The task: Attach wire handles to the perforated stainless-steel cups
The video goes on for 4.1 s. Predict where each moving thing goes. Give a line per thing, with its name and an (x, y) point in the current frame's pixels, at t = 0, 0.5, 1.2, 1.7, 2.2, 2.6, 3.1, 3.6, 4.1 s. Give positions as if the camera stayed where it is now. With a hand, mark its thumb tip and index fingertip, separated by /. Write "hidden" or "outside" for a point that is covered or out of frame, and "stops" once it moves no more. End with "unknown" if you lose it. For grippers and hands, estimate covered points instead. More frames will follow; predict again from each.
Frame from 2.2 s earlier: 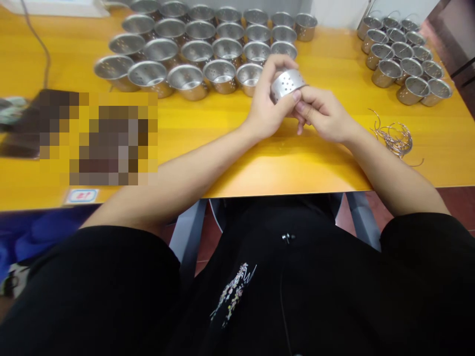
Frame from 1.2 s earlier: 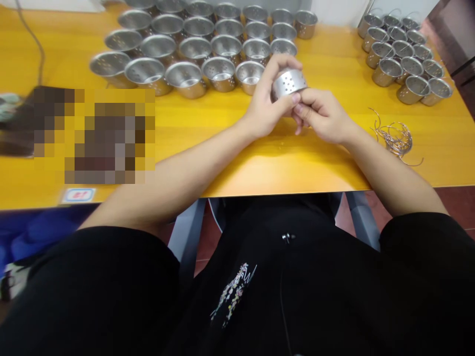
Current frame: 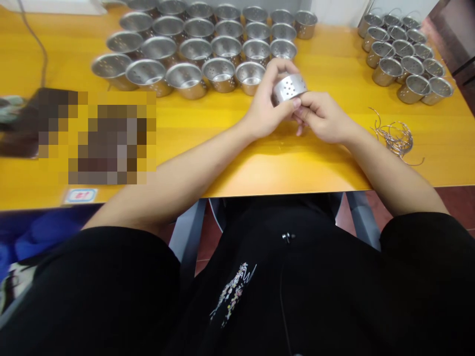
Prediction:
left hand: (302, 103)/(293, 76) (298, 104)/(293, 72) (300, 108)/(295, 79) (298, 117)/(299, 78) (293, 118)/(298, 77) (294, 119)/(299, 79) (291, 113)/(294, 74) unknown
right hand: (283, 106)/(296, 119) (287, 107)/(297, 122) (284, 111)/(298, 120) (288, 113)/(292, 128) (287, 113)/(292, 130) (286, 115)/(293, 130) (288, 109)/(293, 126) stops

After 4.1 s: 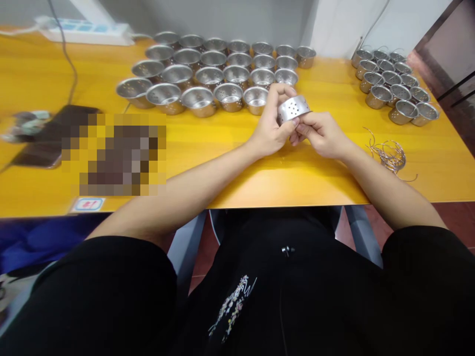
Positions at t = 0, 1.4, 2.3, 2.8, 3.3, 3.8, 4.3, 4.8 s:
perforated steel cup with wire handle: (293, 109) (288, 104) (292, 110) (296, 114) (296, 115) (293, 120) stops
left hand: (296, 124)/(293, 100) (293, 112)/(301, 94) (295, 123)/(294, 97) (297, 139)/(303, 98) (301, 141)/(306, 106) (302, 147)/(302, 111) (303, 149)/(303, 117) (307, 148)/(303, 111)
right hand: (291, 126)/(294, 140) (287, 124)/(292, 138) (288, 136)/(292, 145) (284, 133)/(297, 145) (288, 131)/(304, 141) (297, 125)/(300, 137) (293, 128)/(302, 141) (295, 125)/(303, 139)

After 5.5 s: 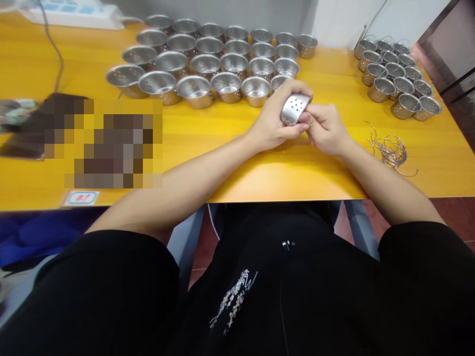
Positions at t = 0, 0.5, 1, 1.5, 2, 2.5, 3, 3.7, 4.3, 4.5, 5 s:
perforated steel cup with wire handle: (295, 109) (292, 102) (302, 120) (297, 122) (296, 126) stops
left hand: (307, 132)/(308, 96) (308, 121)/(307, 86) (309, 139)/(301, 108) (300, 129)/(296, 112) (303, 154)/(304, 117) (303, 153)/(303, 118) (305, 154)/(305, 118) (304, 154)/(305, 116) (300, 152)/(303, 109) stops
right hand: (298, 113)/(304, 130) (301, 103)/(300, 113) (293, 116)/(298, 109) (294, 118)/(301, 112) (297, 126)/(303, 120) (299, 138)/(304, 133) (293, 122)/(301, 120) stops

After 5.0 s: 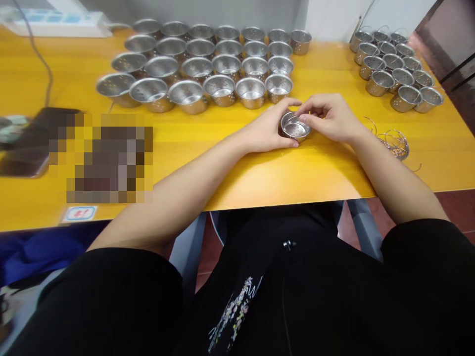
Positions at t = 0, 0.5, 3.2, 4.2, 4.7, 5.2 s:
perforated steel cup with wire handle: (295, 127) (295, 127) (382, 100) stops
left hand: (298, 152)/(303, 107) (296, 151)/(301, 107) (298, 145)/(302, 133) (299, 144)/(303, 131) stops
right hand: (291, 123)/(297, 119) (292, 123)/(298, 120) (390, 75)/(385, 57) (319, 86)/(318, 69) (300, 68)/(302, 21) (311, 59)/(310, 61)

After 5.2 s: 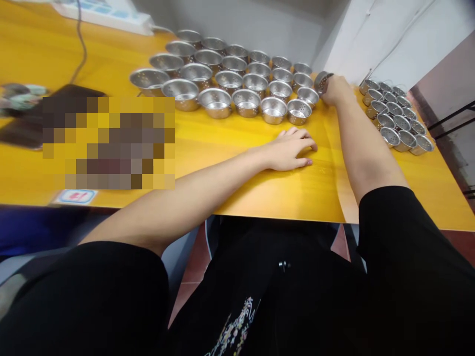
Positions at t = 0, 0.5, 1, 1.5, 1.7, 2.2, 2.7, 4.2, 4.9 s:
perforated steel cup: (322, 83) (335, 85) (340, 89) (324, 97) (324, 97) (328, 95) (328, 58) (316, 151) (314, 152)
left hand: (310, 164)/(314, 152) (310, 164)/(315, 152) (308, 164)/(313, 152) (309, 164)/(313, 152) (309, 163)/(313, 152) (307, 158)/(312, 148) (308, 151)/(313, 117) (314, 178)/(322, 128) (314, 178)/(323, 128)
right hand: (325, 92)/(324, 93) (334, 99)/(333, 98) (335, 91)/(331, 94) (319, 76)/(319, 94) (319, 77)/(319, 95) (327, 71)/(333, 94) (307, 74)/(327, 86) (376, 153)/(369, 147) (378, 139)/(380, 132)

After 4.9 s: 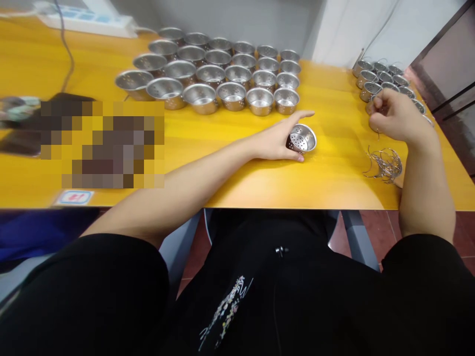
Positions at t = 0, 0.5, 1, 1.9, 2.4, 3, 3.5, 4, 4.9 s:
curved wire handle: (370, 107) (331, 122) (328, 127) (317, 133) (305, 135) (300, 139) (302, 140) (300, 140) (315, 127)
left hand: (306, 167)/(313, 115) (301, 165)/(309, 117) (299, 163)/(304, 124) (299, 162)/(304, 124) (301, 161)/(306, 125) (297, 160)/(306, 125) (298, 161)/(306, 126) (297, 162)/(307, 125) (298, 162)/(308, 122)
right hand: (372, 123)/(373, 114) (317, 122)/(332, 107) (326, 103)/(343, 100) (320, 123)/(327, 125) (305, 139)/(308, 133) (301, 146)/(305, 150) (301, 150)/(302, 153) (307, 140)/(304, 140) (322, 119)/(317, 124)

